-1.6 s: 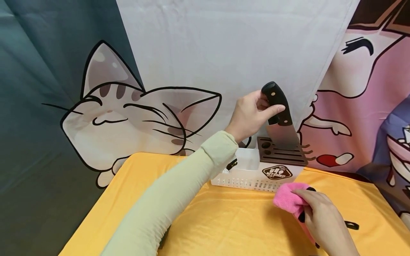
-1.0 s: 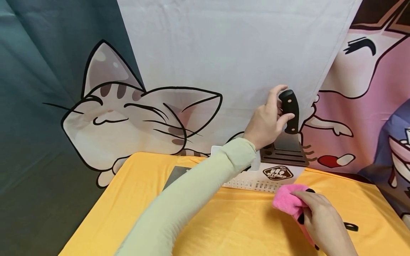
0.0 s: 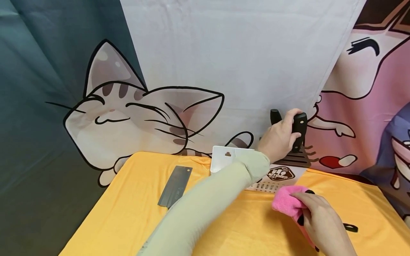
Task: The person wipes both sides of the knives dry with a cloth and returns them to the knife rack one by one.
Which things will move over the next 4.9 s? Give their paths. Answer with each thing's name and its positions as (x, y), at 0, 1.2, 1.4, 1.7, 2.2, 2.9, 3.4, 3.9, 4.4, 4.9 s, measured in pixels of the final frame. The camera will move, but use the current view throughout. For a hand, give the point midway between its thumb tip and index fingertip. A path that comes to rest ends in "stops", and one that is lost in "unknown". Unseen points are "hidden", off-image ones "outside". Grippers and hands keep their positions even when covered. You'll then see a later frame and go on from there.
green-handled cleaver: (172, 193) (172, 193) (172, 193) (172, 193) (172, 193) (173, 194) (174, 193) (173, 192) (173, 191) (173, 184)
left hand: (302, 121) (269, 129) (246, 135) (213, 153) (179, 187) (169, 219) (169, 226) (165, 225) (163, 221) (162, 215)

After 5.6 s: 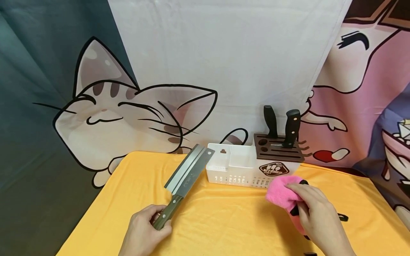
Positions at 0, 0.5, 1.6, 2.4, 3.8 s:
green-handled cleaver: (183, 181) (198, 186) (228, 212) (239, 215) (244, 217)
pink cloth with black trim: (288, 196) (284, 191) (255, 210) (248, 213) (263, 199)
left hand: (168, 217) (178, 223) (206, 242) (215, 241) (218, 242)
right hand: (294, 195) (289, 190) (259, 216) (237, 226) (264, 202)

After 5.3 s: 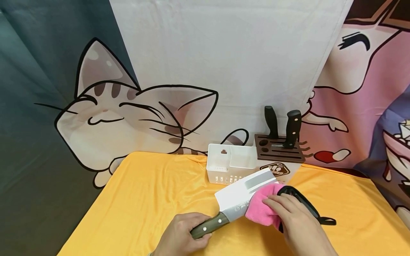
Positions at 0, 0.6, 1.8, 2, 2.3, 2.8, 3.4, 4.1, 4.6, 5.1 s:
green-handled cleaver: (238, 200) (239, 202) (248, 216) (246, 217) (245, 214) (243, 211) (239, 201) (241, 203) (240, 200) (236, 204)
pink cloth with black trim: (270, 203) (256, 216) (248, 211) (257, 204) (267, 199) (273, 197) (278, 198) (289, 188) (282, 191) (255, 204)
left hand: (211, 230) (215, 234) (220, 243) (220, 243) (219, 242) (216, 238) (214, 229) (213, 225) (213, 221) (212, 221)
right hand: (269, 212) (244, 232) (247, 212) (257, 204) (269, 199) (278, 197) (284, 199) (300, 195) (292, 200) (259, 212)

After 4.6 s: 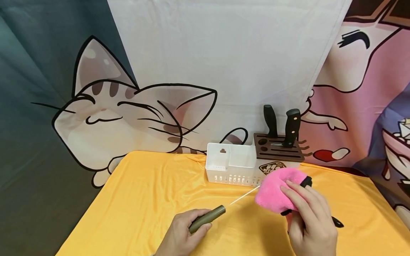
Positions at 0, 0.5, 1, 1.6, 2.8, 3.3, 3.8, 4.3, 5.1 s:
green-handled cleaver: (239, 199) (235, 204) (240, 203) (240, 204) (242, 210) (239, 202) (237, 196) (235, 194) (238, 196)
pink cloth with black trim: (281, 191) (254, 204) (239, 212) (238, 210) (272, 189) (277, 188) (269, 194) (255, 204) (246, 209)
right hand: (291, 199) (258, 212) (239, 225) (239, 219) (278, 191) (282, 191) (272, 198) (255, 209) (246, 218)

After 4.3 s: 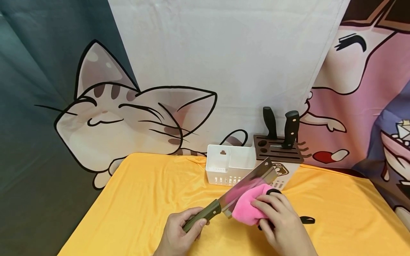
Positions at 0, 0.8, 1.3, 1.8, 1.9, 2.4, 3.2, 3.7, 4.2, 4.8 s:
green-handled cleaver: (235, 195) (239, 197) (239, 211) (242, 210) (243, 210) (242, 207) (240, 201) (237, 198) (237, 195) (240, 200)
pink cloth with black trim: (255, 204) (246, 209) (259, 198) (271, 191) (273, 191) (282, 188) (279, 194) (266, 200) (257, 206) (254, 216)
left hand: (206, 218) (212, 223) (214, 224) (214, 225) (214, 225) (213, 223) (209, 221) stops
right hand: (255, 210) (246, 218) (261, 204) (277, 196) (279, 195) (287, 190) (281, 197) (267, 205) (256, 213) (256, 222)

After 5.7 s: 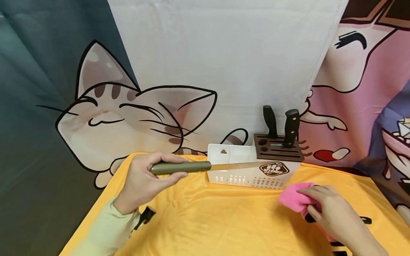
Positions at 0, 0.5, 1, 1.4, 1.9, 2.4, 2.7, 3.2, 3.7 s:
green-handled cleaver: (224, 167) (210, 137) (246, 123) (266, 121) (271, 126) (276, 136) (277, 143) (281, 147) (281, 151)
pink cloth with black trim: (300, 199) (324, 183) (322, 175) (318, 180) (314, 185) stops
left hand: (183, 170) (195, 114) (245, 89) (272, 86) (280, 95) (288, 109) (291, 119) (288, 132) (285, 140)
right hand: (303, 201) (330, 185) (325, 169) (320, 174) (313, 183) stops

